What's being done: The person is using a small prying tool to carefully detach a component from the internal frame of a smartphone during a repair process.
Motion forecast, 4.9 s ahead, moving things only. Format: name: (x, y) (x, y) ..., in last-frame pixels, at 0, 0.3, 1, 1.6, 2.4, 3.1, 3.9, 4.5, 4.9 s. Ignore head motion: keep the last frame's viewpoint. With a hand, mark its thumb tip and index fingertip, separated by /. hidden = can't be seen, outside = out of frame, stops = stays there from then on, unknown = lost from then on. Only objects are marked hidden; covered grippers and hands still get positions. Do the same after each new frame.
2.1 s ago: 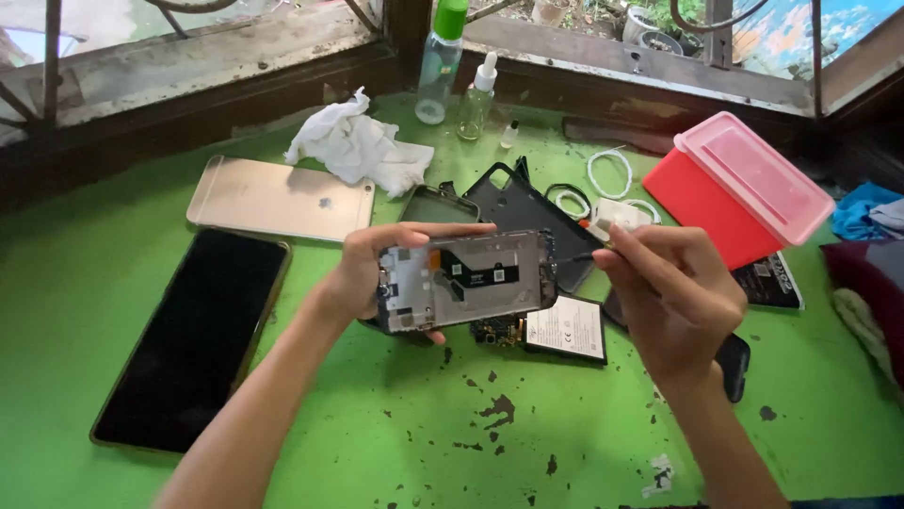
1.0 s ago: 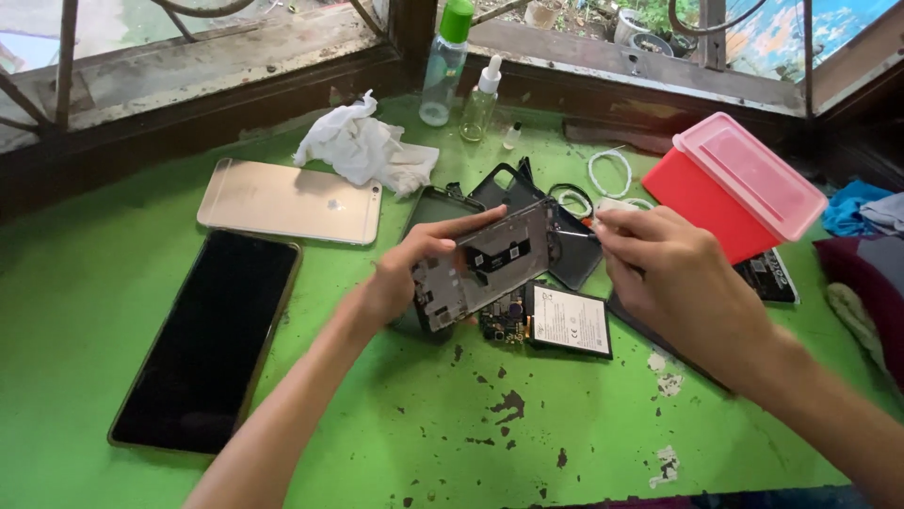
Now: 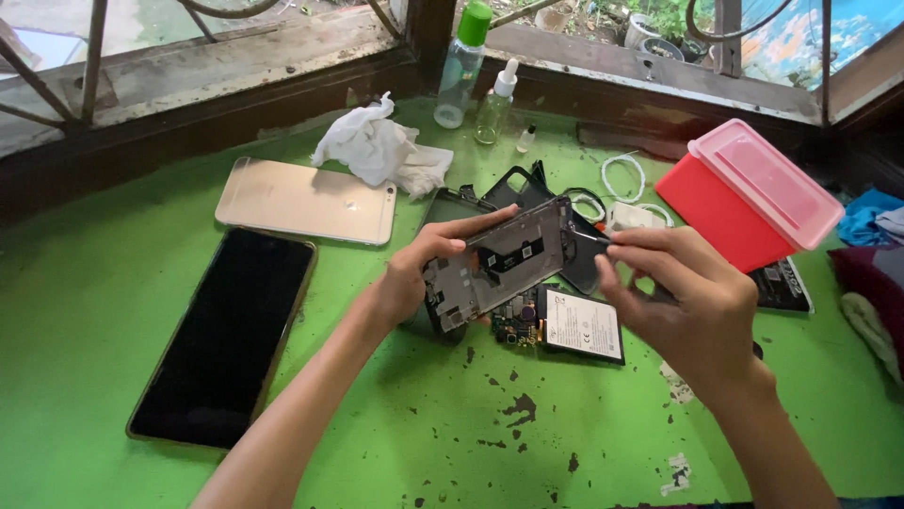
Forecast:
opened smartphone frame with flex cable: (494, 264) (492, 263) (500, 273) (498, 272) (499, 274) (501, 276) (503, 282) stops
small black-handled screwdriver tool: (607, 240) (606, 239) (632, 247) (625, 255) (632, 253) (625, 233) (639, 234) (649, 235) (631, 249)
left hand: (458, 245)/(517, 208) (451, 239)/(515, 207) (449, 236)/(519, 219) (449, 238)/(518, 219) (450, 238)/(518, 221) (451, 234)/(519, 222) (446, 246)/(521, 230) stops
right hand: (599, 261)/(611, 254) (610, 254)/(619, 228) (637, 252)/(657, 237) (624, 265)/(647, 248) (622, 258)/(647, 247) (587, 257)/(655, 211) (572, 272)/(593, 245) (641, 244)/(686, 212) (623, 259)/(659, 234)

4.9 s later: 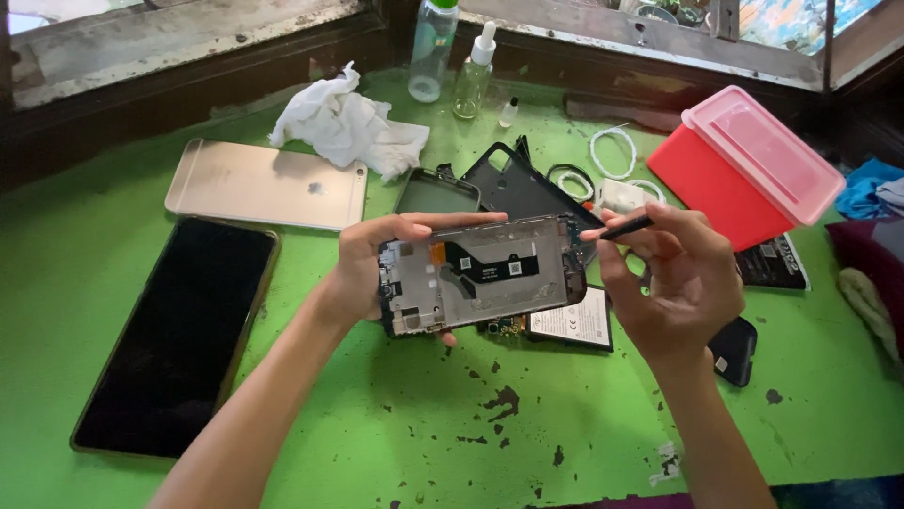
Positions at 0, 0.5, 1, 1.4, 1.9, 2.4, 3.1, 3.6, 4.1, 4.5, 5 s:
small black-handled screwdriver tool: (617, 232) (621, 234) (618, 237) (614, 241) (604, 248) (610, 251) (605, 262) (611, 243) (617, 255) (610, 243) (623, 249)
right hand: (609, 244)/(647, 216) (611, 245)/(658, 222) (610, 250)/(653, 227) (607, 255)/(642, 236) (597, 254)/(628, 240) (610, 258)/(631, 243) (594, 274)/(631, 267) (631, 244)/(633, 228) (611, 252)/(638, 236) (623, 243)/(634, 233) (622, 244)/(649, 235)

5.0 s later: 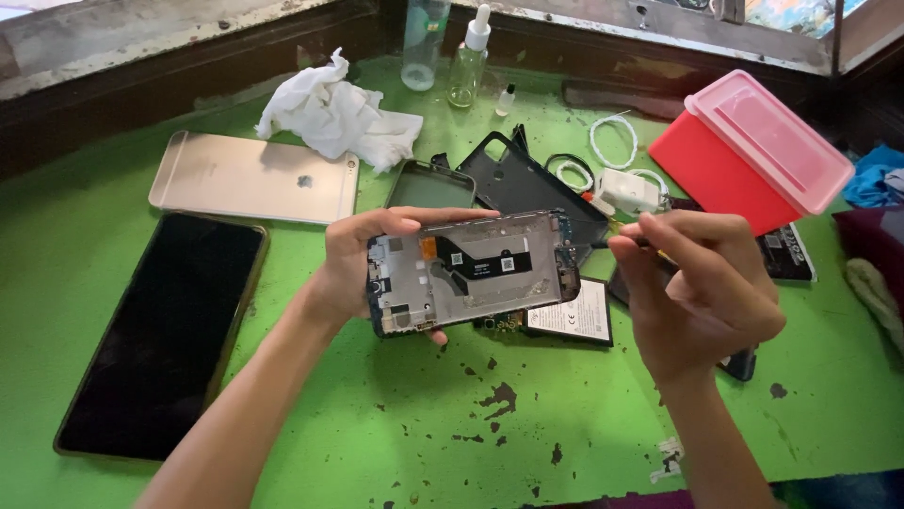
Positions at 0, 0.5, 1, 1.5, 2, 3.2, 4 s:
right hand: (620, 237)/(649, 227) (620, 242)/(643, 221) (630, 235)/(662, 212) (601, 260)/(644, 232) (624, 236)/(654, 233) (604, 258)/(645, 235) (645, 231)/(666, 207)

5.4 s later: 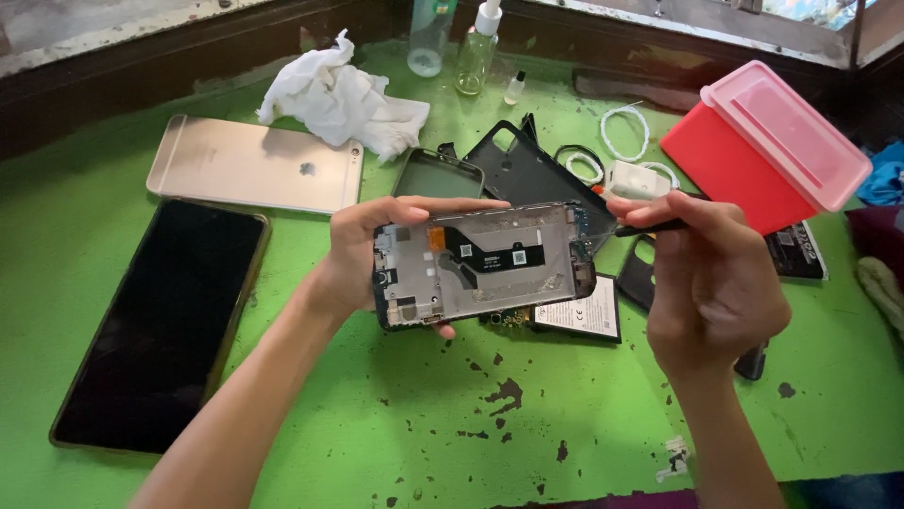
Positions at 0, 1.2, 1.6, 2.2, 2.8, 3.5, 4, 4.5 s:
left hand: (417, 211)/(502, 209) (426, 218)/(510, 209) (430, 218)/(509, 209) (431, 218)/(503, 208) (429, 215)/(504, 204) (424, 212)/(506, 190) (431, 224)/(509, 191) (446, 247)/(516, 195)
right hand: (667, 230)/(671, 204) (574, 251)/(575, 241) (570, 251)/(575, 242) (567, 244)/(573, 240) (584, 245)/(590, 239) (584, 221)/(594, 221) (572, 217)/(581, 214) (578, 220)/(572, 219)

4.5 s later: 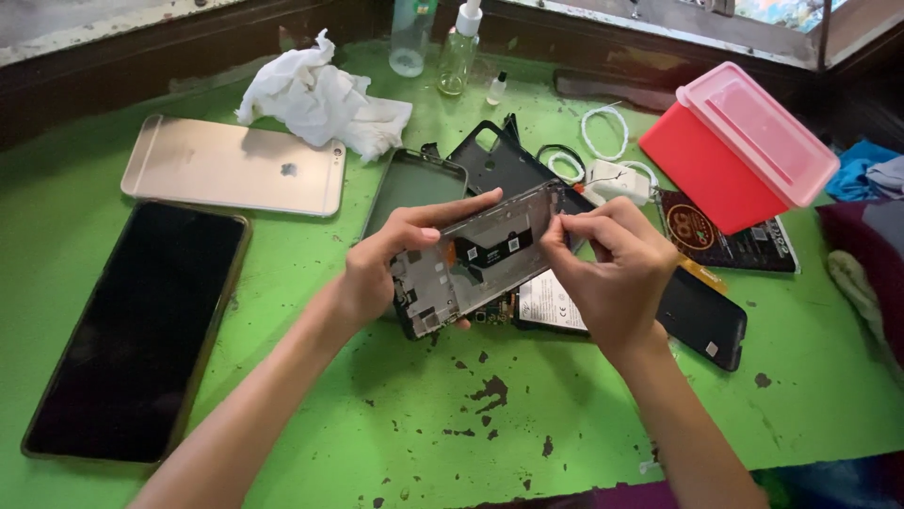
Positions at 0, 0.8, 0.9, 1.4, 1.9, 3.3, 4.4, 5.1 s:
left hand: (432, 247)/(501, 195) (428, 242)/(494, 188) (427, 239)/(495, 186) (425, 240)/(492, 190) (435, 251)/(503, 204) (427, 243)/(503, 196) (423, 244)/(499, 205) (409, 213)/(493, 213)
right hand: (562, 219)/(556, 217) (562, 214)/(558, 215) (563, 212)/(559, 216) (556, 222)/(557, 223) (556, 244)/(565, 239) (569, 230)/(570, 225) (558, 243)/(561, 235) (673, 215)/(654, 177)

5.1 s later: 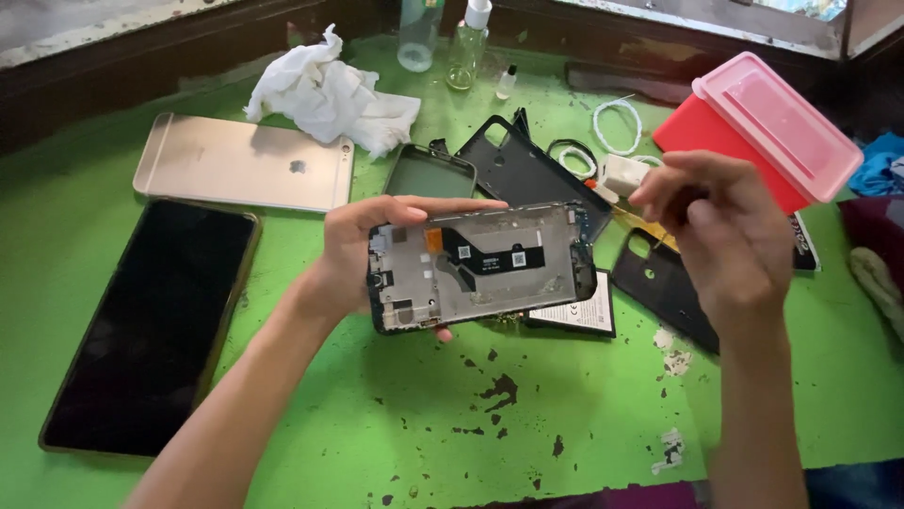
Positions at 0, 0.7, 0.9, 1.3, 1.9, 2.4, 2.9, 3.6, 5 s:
small black-handled screwdriver tool: hidden (720, 209) (718, 208) (650, 225) (641, 236) (635, 238) (640, 229) (638, 236) (622, 245)
right hand: (689, 212)/(669, 173) (720, 208)/(705, 172) (698, 213)/(717, 177) (656, 227)/(698, 204) (635, 239)/(679, 222) (630, 235)/(664, 223) (651, 232)/(682, 200) (658, 239)/(675, 234) (640, 242)/(671, 232)

